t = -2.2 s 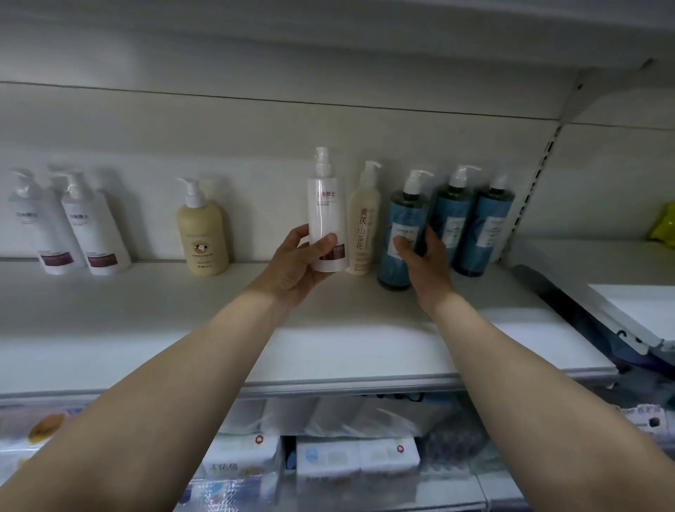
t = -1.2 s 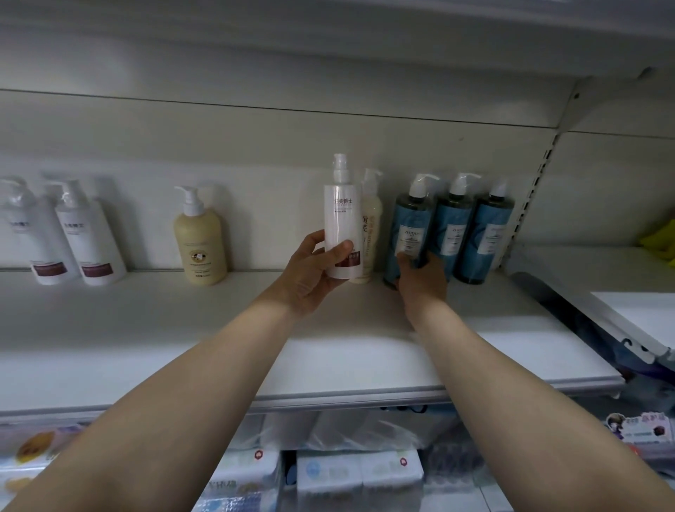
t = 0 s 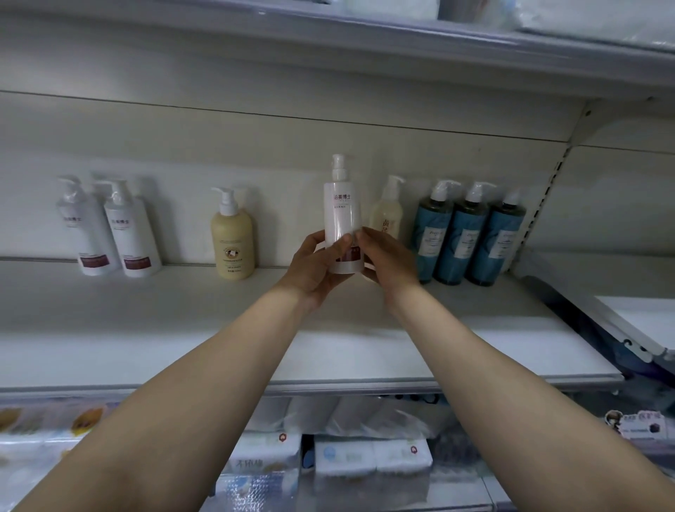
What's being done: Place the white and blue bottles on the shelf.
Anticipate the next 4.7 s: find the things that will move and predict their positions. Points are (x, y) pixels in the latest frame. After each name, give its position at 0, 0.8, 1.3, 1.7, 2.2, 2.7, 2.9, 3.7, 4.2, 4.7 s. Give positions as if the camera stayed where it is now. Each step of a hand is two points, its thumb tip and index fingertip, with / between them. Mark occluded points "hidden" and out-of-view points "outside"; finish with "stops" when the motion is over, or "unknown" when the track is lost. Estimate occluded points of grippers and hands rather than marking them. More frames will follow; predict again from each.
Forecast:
white pump bottle with maroon label: (342, 222) (250, 197) (130, 204) (43, 210) (14, 232) (38, 235) (47, 232) (59, 231) (59, 228) (64, 233)
left hand: (349, 240)/(342, 236) (242, 216)/(256, 213) (120, 226)/(135, 216) (36, 234)/(56, 215) (20, 251)/(33, 240) (43, 254)/(52, 238) (49, 253)/(57, 236) (55, 253)/(54, 235) (56, 250)/(55, 233) (12, 242)/(15, 251)
right hand: (358, 231)/(355, 229) (261, 213)/(267, 208) (146, 221)/(159, 212) (57, 231)/(78, 225) (40, 246)/(45, 247) (61, 243)/(101, 239) (76, 243)/(105, 241) (120, 252)/(159, 237) (114, 257)/(146, 244) (79, 250)/(131, 250)

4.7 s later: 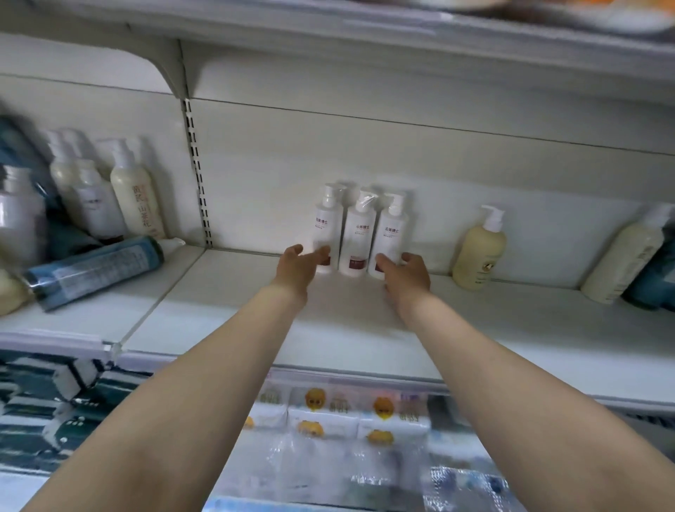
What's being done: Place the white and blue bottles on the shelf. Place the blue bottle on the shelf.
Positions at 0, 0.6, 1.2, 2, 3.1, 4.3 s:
left hand: (329, 244)/(301, 250) (301, 295)/(287, 303) outside outside outside outside
right hand: (377, 255)/(398, 256) (334, 290)/(343, 280) (46, 404)/(117, 363) outside outside outside

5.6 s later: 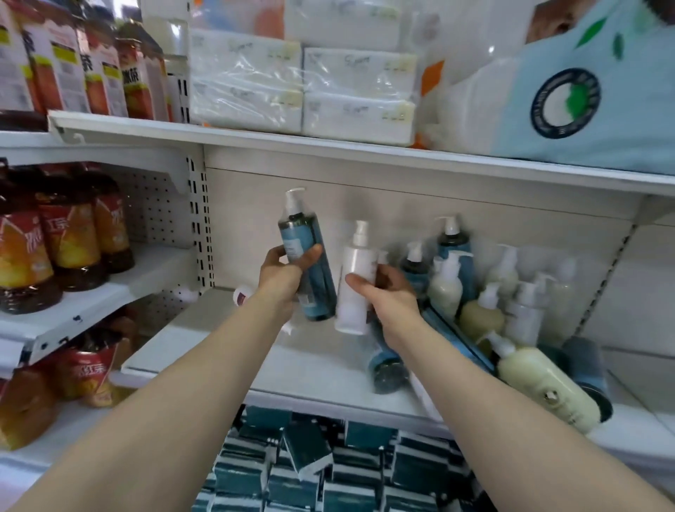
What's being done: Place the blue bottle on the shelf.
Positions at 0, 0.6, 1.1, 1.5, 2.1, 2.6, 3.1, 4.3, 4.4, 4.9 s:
white pump bottle with maroon label: (356, 285) (489, 321) outside outside outside outside outside stops
blue pump bottle: (308, 263) (409, 303) (647, 390) outside outside outside outside outside outside outside
left hand: (318, 247)/(299, 247) (443, 279)/(418, 279) outside/(658, 360) outside outside outside outside outside outside outside
right hand: (346, 276)/(364, 267) (478, 304)/(478, 293) outside outside outside outside outside outside outside outside

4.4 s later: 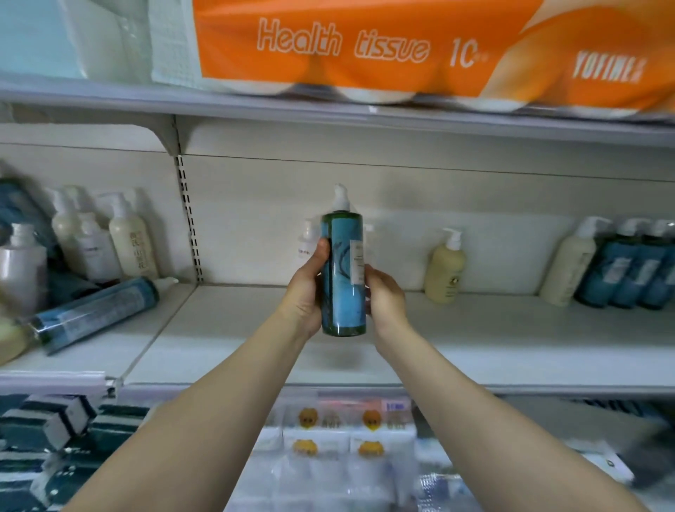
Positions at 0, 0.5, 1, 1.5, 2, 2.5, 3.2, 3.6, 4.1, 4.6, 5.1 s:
blue pump bottle: (343, 271) (388, 311) (466, 368) (597, 377) (668, 323) outside outside outside outside stops
left hand: (329, 241)/(355, 253) (373, 274)/(395, 294) (462, 373)/(452, 341) (590, 385)/(565, 345) (659, 334)/(625, 302) outside/(672, 285) outside outside outside stops
right hand: (363, 264)/(357, 271) (411, 310)/(372, 314) (472, 374)/(448, 353) (594, 391)/(572, 361) (666, 338)/(657, 313) outside outside outside outside stops

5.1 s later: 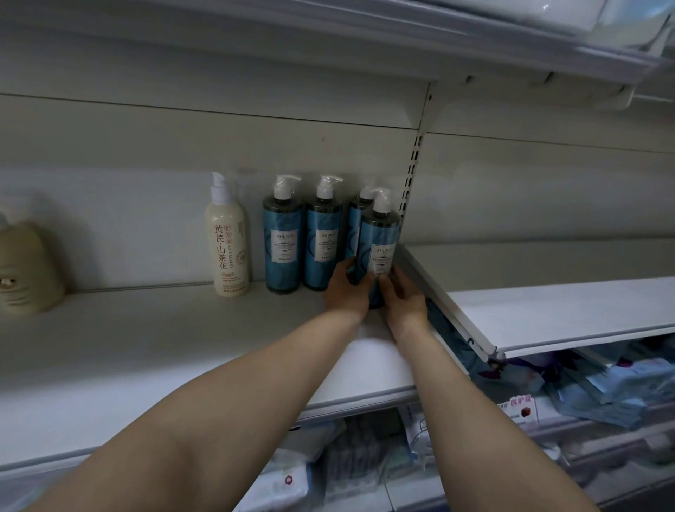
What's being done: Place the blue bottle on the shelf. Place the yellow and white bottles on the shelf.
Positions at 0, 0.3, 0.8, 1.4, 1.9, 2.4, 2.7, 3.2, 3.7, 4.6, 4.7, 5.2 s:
left hand: (372, 273)/(354, 259) (374, 270)/(354, 258) (267, 267)/(266, 269) unknown
right hand: (380, 280)/(386, 264) (380, 278)/(385, 264) (354, 272)/(378, 279) outside unknown

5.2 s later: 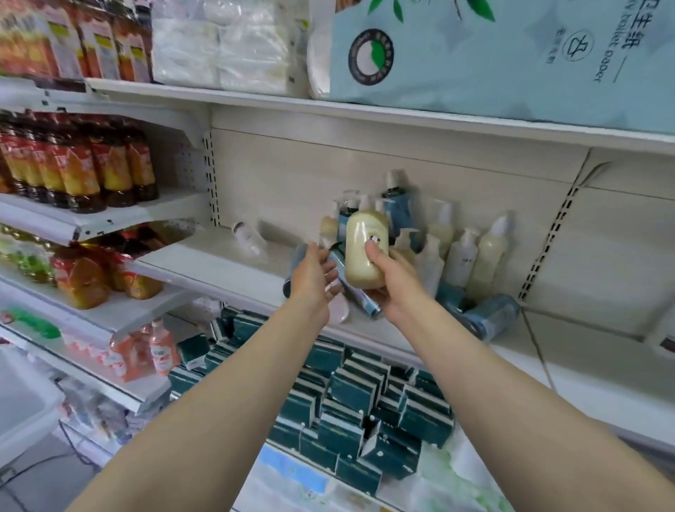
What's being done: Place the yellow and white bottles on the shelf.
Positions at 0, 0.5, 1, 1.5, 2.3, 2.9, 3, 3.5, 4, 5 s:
squat yellow pump bottle: (366, 247) (323, 229) (326, 221) (317, 214) (306, 214) (287, 218) (288, 218) (288, 204) (290, 213) (310, 243)
white pump bottle with maroon label: (249, 239) (249, 239) (249, 239) (246, 237) (246, 245) (239, 249) (241, 249) (253, 256) (245, 259) (260, 244)
left hand: (315, 244)/(336, 252) (235, 221)/(249, 228) (240, 215)/(244, 217) (254, 226)/(261, 228) (241, 220)/(250, 234) (228, 231)/(237, 240) (227, 233)/(238, 238) (236, 249)/(257, 237) (231, 267)/(227, 241) (243, 215)/(259, 237)
right hand: (364, 244)/(368, 249) (300, 221)/(316, 228) (303, 213)/(315, 218) (293, 205)/(305, 205) (277, 204)/(296, 206) (258, 209)/(277, 213) (260, 211)/(277, 214) (262, 196)/(280, 198) (253, 206)/(269, 210) (247, 229)/(283, 237)

